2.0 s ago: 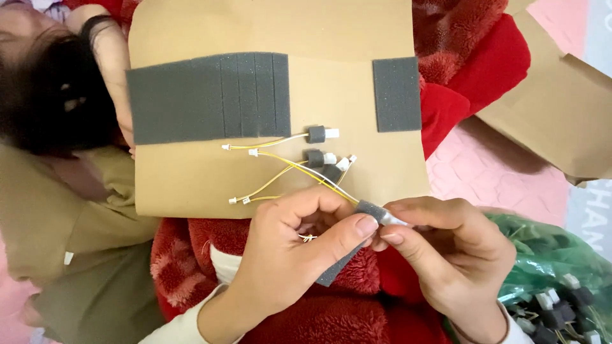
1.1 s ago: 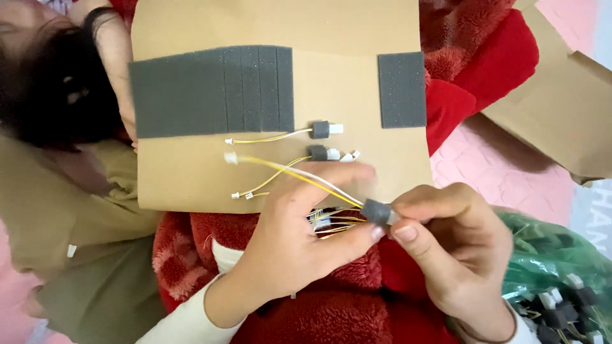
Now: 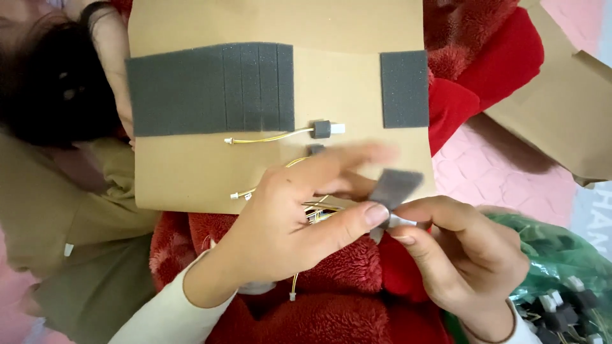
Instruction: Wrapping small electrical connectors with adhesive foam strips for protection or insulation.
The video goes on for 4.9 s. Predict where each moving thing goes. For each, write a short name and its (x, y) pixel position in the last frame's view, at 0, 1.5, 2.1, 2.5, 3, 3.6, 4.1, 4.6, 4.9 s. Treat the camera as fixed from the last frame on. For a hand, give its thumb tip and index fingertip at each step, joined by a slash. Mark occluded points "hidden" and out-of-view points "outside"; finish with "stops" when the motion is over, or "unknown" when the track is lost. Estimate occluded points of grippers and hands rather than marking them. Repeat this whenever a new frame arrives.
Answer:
white connector with yellow and white wires: (330, 206) (339, 222) (340, 222) (347, 216) (349, 177) (292, 169) stops
gray foam strip: (392, 194) (368, 219) (370, 222) (377, 215) (372, 179) (334, 159) stops
white connector with yellow and white wires: hidden hidden hidden hidden hidden (343, 183) (371, 157) (348, 173) (404, 142)
gray foam strip: (286, 87) (286, 87) (286, 87) (286, 87) (286, 87) (286, 87) (285, 96) (267, 37) (285, 86)
left hand: (375, 219)/(393, 159) (368, 246)/(382, 210) (367, 246)/(384, 210) (370, 234)/(385, 204) (368, 189)/(358, 187) (302, 206)/(301, 197) (289, 132)/(288, 115) outside (265, 108)/(277, 77)
right hand: (395, 227)/(410, 213) (389, 241)/(396, 222) (390, 234)/(400, 217) (397, 226)/(406, 203) (384, 196)/(382, 163) (379, 209)/(375, 203) (362, 228)/(356, 222) (358, 237)/(348, 233) (401, 205)/(385, 214)

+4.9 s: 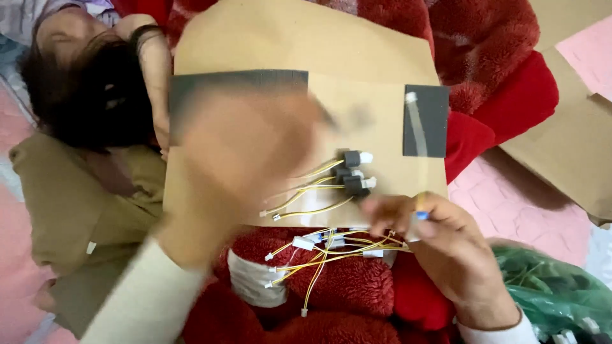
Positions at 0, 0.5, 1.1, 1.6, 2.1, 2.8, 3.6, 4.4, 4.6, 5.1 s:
white connector with yellow and white wires: (421, 167) (423, 178) (361, 168) (359, 175) (360, 175) (359, 216) (356, 214) (360, 227) (362, 226) (360, 232)
gray foam strip: (323, 115) (360, 206) (367, 242) (364, 246) (357, 248) (378, 205) (395, 198) (396, 226) (394, 226) (389, 231)
left hand: (298, 131)/(313, 106) (351, 194)/(354, 191) (381, 228)/(391, 225) (387, 218)/(387, 226) (385, 215)/(370, 229) (379, 188)/(351, 192) (391, 228)/(393, 208) (384, 243)/(404, 222) (385, 245)/(401, 223) (384, 253)/(401, 226)
right hand: (416, 225)/(401, 233) (421, 243)/(407, 247) (422, 208)/(406, 194) (411, 213)/(409, 207) (413, 217)/(405, 211) (395, 243)/(401, 229) (406, 231)/(407, 221) (403, 246)/(409, 223) (408, 250)/(413, 225) (407, 248)/(413, 226)

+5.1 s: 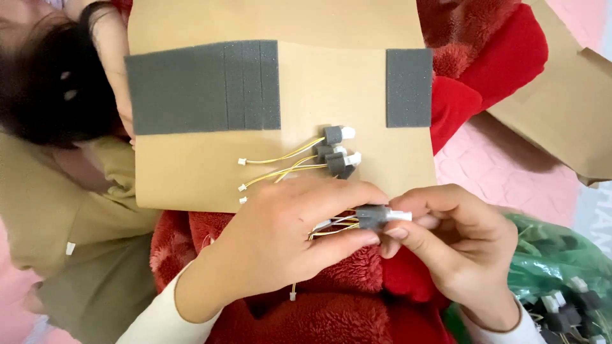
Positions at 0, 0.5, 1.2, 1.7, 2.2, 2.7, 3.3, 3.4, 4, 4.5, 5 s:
white connector with yellow and white wires: (339, 220) (351, 227) (344, 221) (329, 167) (298, 140) stops
gray foam strip: (371, 217) (370, 220) (368, 222) (349, 153) (316, 121) stops
white connector with yellow and white wires: hidden hidden hidden hidden hidden hidden (327, 234) (333, 231) (317, 226) (313, 226) (321, 227)
gray foam strip: (394, 88) (394, 88) (394, 88) (394, 88) (394, 88) (394, 88) (394, 88) (394, 88) (394, 88) (403, 101) hidden
left hand: (368, 240)/(385, 210) (369, 238)/(376, 201) (365, 238)/(373, 213) (341, 162)/(345, 163) (302, 260)/(300, 259) (291, 258)/(290, 261) (276, 245)/(313, 225) (265, 172)/(281, 162) (420, 52)/(414, 47) (403, 87)/(394, 88) (394, 125)/(404, 97)
right hand: (395, 230)/(401, 207) (387, 228)/(397, 214) (392, 232)/(388, 202) (400, 181)/(406, 143) (395, 198)/(390, 193) (387, 205)/(374, 202) (379, 235)/(363, 231) (385, 225)/(371, 221) (362, 231)/(353, 230) (359, 232)/(347, 230) (368, 227)/(357, 195)

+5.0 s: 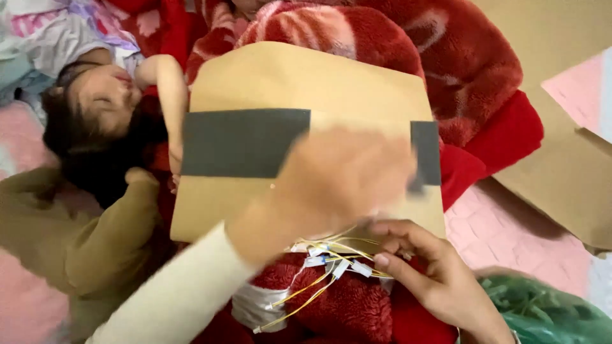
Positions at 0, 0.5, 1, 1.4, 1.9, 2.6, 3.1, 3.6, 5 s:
white connector with yellow and white wires: (335, 260) (358, 250) (368, 212) (332, 197) (344, 201) (352, 198) (351, 202) (351, 241) (359, 240)
gray foam strip: (415, 177) (377, 221) (351, 242) (364, 248) (369, 249) (374, 245) (404, 201) (384, 202) (392, 235)
left hand: (402, 173)/(409, 153) (389, 220)/(385, 210) (372, 230)/(369, 238) (379, 233)/(373, 247) (381, 232)/(375, 246) (389, 241)/(388, 239) (356, 234)/(354, 226) (384, 212)/(370, 232) (387, 262)/(406, 232)
right hand: (379, 261)/(369, 232) (384, 270)/(366, 248) (422, 214)/(410, 211) (402, 244)/(411, 220) (401, 247)/(412, 225) (397, 248)/(414, 233) (401, 249)/(415, 232) (388, 262)/(398, 244) (411, 256)/(413, 240)

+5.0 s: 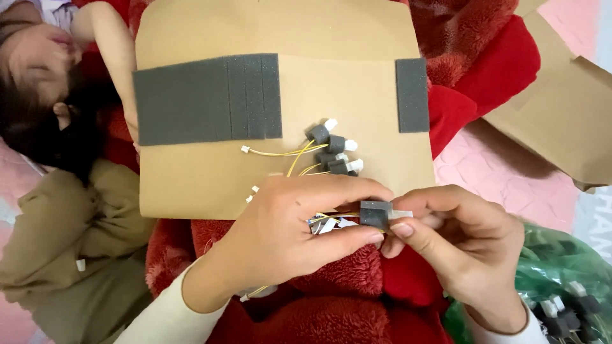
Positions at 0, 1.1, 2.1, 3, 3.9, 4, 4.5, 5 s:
white connector with yellow and white wires: (342, 215) (372, 221) (287, 146) stops
gray foam strip: (375, 214) (382, 215) (327, 147) stops
white connector with yellow and white wires: hidden hidden (358, 206) (351, 226) (322, 270) (331, 257) (378, 191) (383, 170)
gray foam strip: (404, 96) (404, 96) (404, 96) (415, 108) (431, 146) (426, 162) (389, 117) (396, 217)
left hand: (371, 241)/(392, 207) (376, 220)/(384, 196) (328, 199)/(328, 193) (396, 135)/(416, 104) (430, 226)/(452, 203) (444, 226)/(409, 197) (382, 132)/(393, 129) (383, 234)/(379, 217)
right hand: (399, 229)/(402, 211) (399, 212)/(401, 204) (376, 214)/(370, 204) (378, 232)/(359, 205) (407, 233)/(400, 198) (414, 235)/(396, 205) (409, 218)/(383, 188) (403, 215)/(383, 182)

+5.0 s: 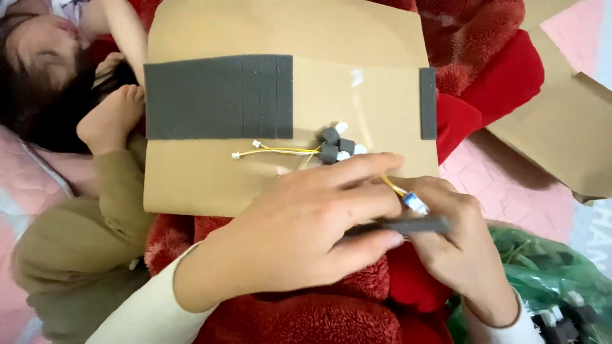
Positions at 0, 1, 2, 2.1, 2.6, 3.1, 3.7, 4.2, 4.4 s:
white connector with yellow and white wires: (384, 177) (355, 148) (342, 147) (349, 148) (355, 183) (351, 196) (378, 202) (371, 205) (366, 212)
gray foam strip: (402, 226) (370, 216) (389, 193) (393, 190) (379, 191) (377, 200) (390, 204) (385, 204) (378, 197)
left hand: (386, 242)/(382, 225) (389, 199)/(380, 220) (388, 219)/(380, 208) (380, 207)/(371, 192) (391, 208)/(366, 175) (383, 224)/(366, 196) (385, 211)/(388, 213) (380, 206)/(378, 202) (373, 195)/(372, 186)
right hand: (404, 222)/(384, 188) (418, 194)/(411, 182) (409, 206)/(417, 198) (421, 200)/(422, 192) (401, 212)/(406, 191) (403, 215)/(405, 196) (410, 211)/(409, 194) (404, 225)/(409, 205) (401, 231)/(408, 215)

